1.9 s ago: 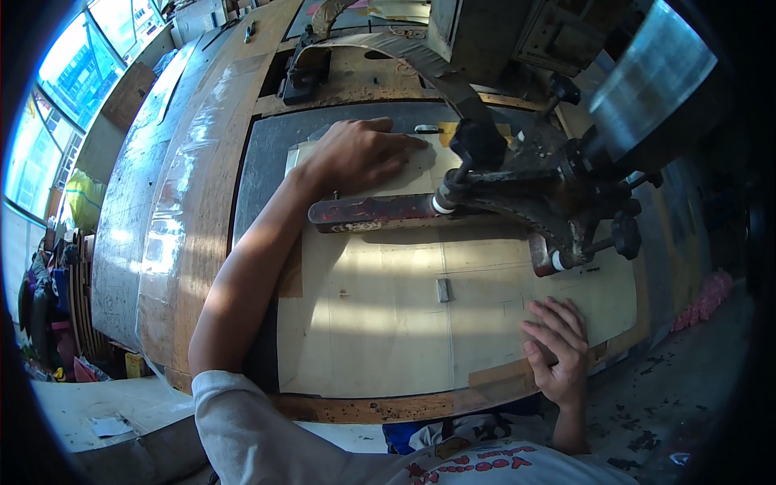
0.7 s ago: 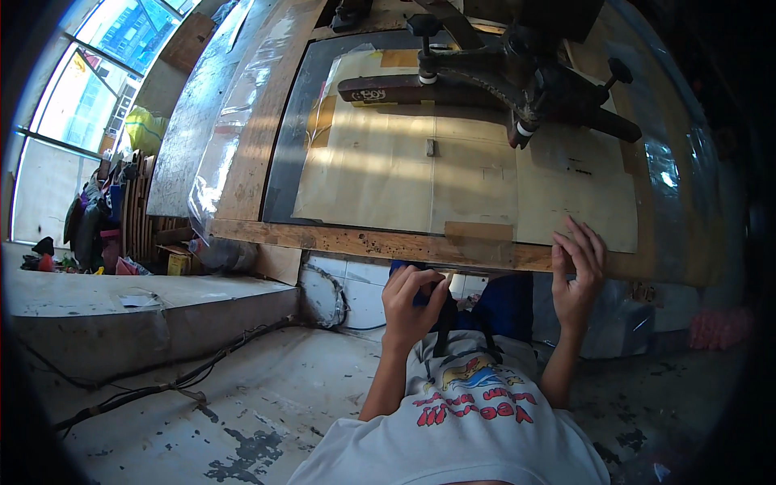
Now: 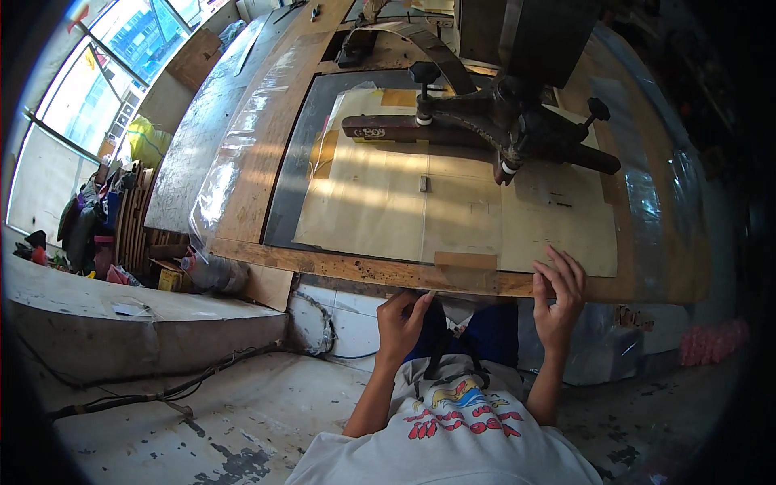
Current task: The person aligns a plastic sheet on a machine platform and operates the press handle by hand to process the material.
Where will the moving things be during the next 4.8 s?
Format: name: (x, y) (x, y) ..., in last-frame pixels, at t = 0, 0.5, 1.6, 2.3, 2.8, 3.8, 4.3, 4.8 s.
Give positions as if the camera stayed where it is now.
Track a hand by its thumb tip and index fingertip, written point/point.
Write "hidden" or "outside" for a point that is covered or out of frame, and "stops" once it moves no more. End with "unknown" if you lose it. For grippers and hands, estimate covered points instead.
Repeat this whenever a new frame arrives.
clear plastic sheet: (463, 209) (463, 210) (463, 207) (463, 207) (467, 207) (473, 219) (495, 219) (493, 222)
left hand: (426, 289)/(418, 305) (419, 292)/(406, 310) (380, 280)/(395, 299) (392, 289)/(405, 289) (444, 290)/(438, 287) (458, 326)/(462, 321) (479, 305)/(487, 299) (481, 305)/(493, 292)
right hand: (539, 273)/(538, 263) (538, 275)/(537, 265) (538, 277)/(538, 264) (535, 279)/(535, 264) (525, 272)/(527, 255) (501, 261)/(507, 242) (506, 249)/(515, 223) (491, 243)/(482, 212)

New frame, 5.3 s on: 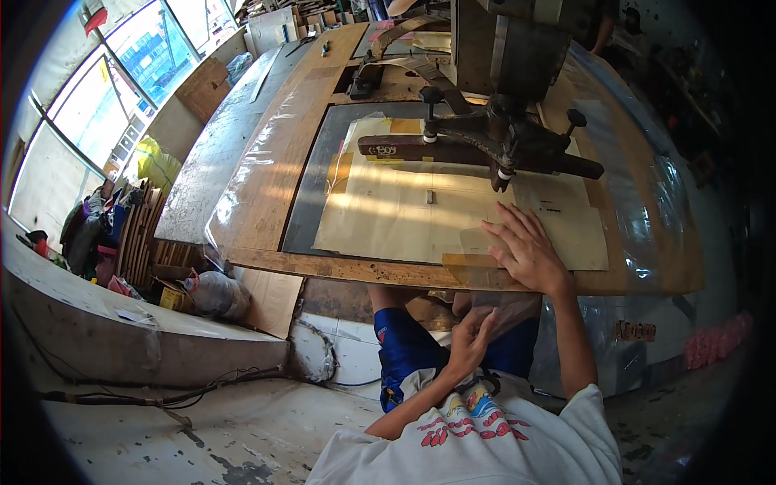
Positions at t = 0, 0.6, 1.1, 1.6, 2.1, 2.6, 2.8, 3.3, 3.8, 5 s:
clear plastic sheet: (491, 234) (494, 240) (500, 239) (592, 279) (671, 204) (631, 202) (624, 193) (633, 203) stops
clear plastic sheet: (252, 158) (252, 158) (252, 158) (252, 158) (252, 158) (252, 158) (252, 158) (268, 142) (272, 161) (488, 319)
left hand: (493, 312)/(495, 305) (482, 313)/(483, 305) (491, 307)/(493, 301) (590, 271)/(599, 261) unknown
right hand: (491, 247)/(484, 218) (466, 245)/(459, 213) (487, 243)/(477, 222) (579, 311)/(565, 282) (613, 300)/(613, 292) (651, 248)/(649, 243) (648, 255)/(649, 247) (659, 257)/(666, 244) (592, 255)/(590, 240) (513, 345)/(509, 283)

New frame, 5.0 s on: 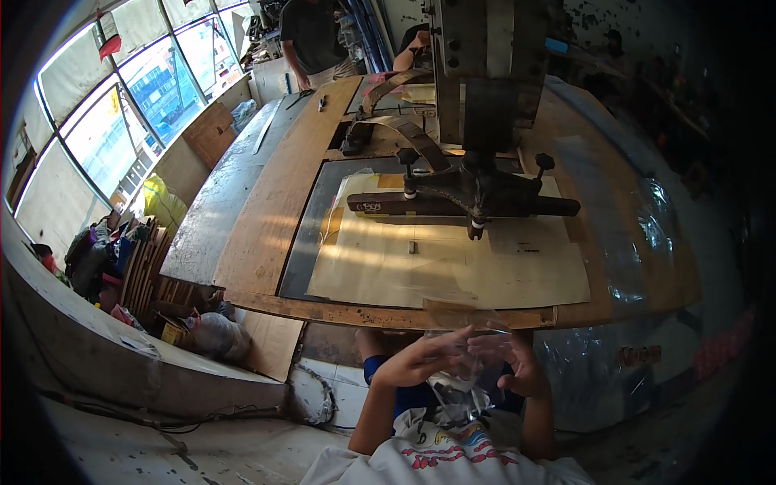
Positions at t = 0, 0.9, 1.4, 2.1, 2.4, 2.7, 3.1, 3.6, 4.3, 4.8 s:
clear plastic sheet: (467, 358) (451, 324) (462, 277) (458, 275) (459, 272) (463, 274) (457, 274) (457, 272) (467, 266) (466, 270)
left hand: (446, 354)/(462, 336) (441, 389)/(445, 380) (441, 341)/(436, 336) (433, 346)/(429, 338) (431, 347)/(428, 337) (436, 349)/(434, 338) (430, 346)/(431, 338) (384, 369)/(391, 377) (406, 188)/(425, 177) (405, 190)/(424, 180)
right hand: (491, 380)/(487, 324) (471, 296)/(494, 260) (463, 290)/(464, 264) (449, 279)/(459, 248) (450, 264)/(459, 238) (453, 278)/(463, 249) (452, 263)/(458, 239) (454, 277)/(461, 247) (459, 280)/(465, 252) (459, 283)/(463, 253)

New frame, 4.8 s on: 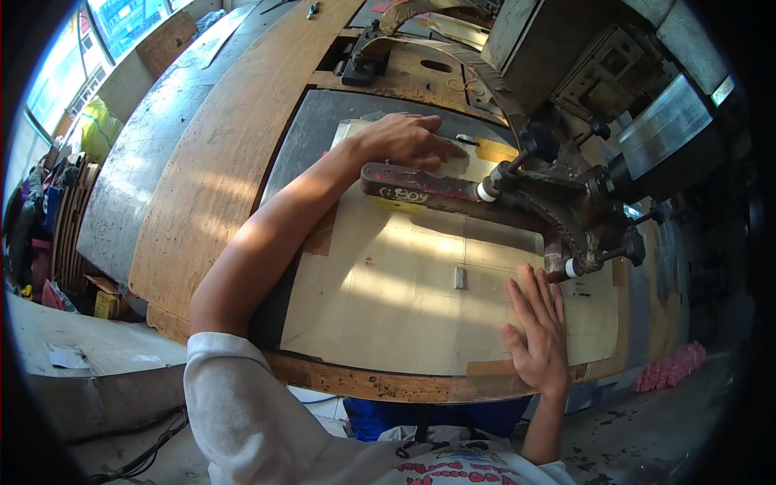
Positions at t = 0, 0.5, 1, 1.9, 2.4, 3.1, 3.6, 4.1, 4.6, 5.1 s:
clear plastic sheet: (503, 297) (504, 299) (502, 297) (504, 301) (505, 301) (511, 317) (536, 328) stops
left hand: (434, 158)/(463, 150) (437, 155)/(465, 146) (438, 150)/(462, 148) (440, 153)/(460, 143) (436, 155)/(457, 142) (357, 82)/(376, 75) (355, 448)/(373, 447) (423, 364)/(427, 356) (422, 346)/(421, 331) (409, 338)/(413, 328)
right hand: (503, 323)/(511, 279) (508, 323)/(513, 287) (500, 327)/(500, 289) (457, 358)/(458, 311) (517, 356)/(515, 336) (504, 376)/(501, 364) (574, 347)/(570, 343) (578, 338)/(574, 332) stops

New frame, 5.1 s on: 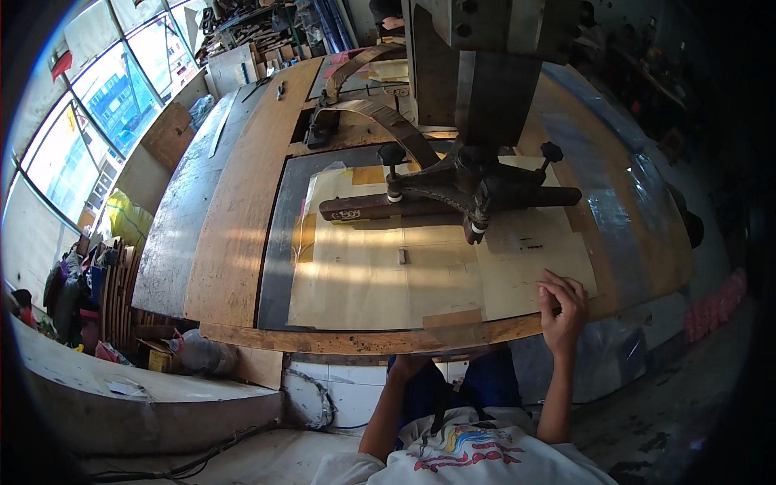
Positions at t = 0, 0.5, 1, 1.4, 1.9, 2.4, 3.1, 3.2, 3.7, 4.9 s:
clear plastic sheet: (445, 269) (445, 269) (447, 274) (460, 285) (496, 343) (495, 343) (495, 340) (492, 344) (522, 371) (613, 369)
left hand: (426, 340)/(430, 332) (407, 332)/(424, 326) (402, 331)/(420, 326) (400, 327)/(420, 321) (422, 358)/(421, 346) (430, 367)/(432, 349) (434, 344)/(437, 331) (437, 343)/(441, 330) (430, 353)/(435, 345) (486, 381)/(487, 375)
right hand: (544, 285)/(544, 282) (543, 285)/(542, 282) (543, 287)/(543, 283) (541, 296)/(540, 290) (459, 308)/(455, 286) (444, 302)/(447, 264) (446, 295)/(446, 260) (446, 295)/(446, 262) (494, 325)/(500, 302) (501, 302)/(508, 292)

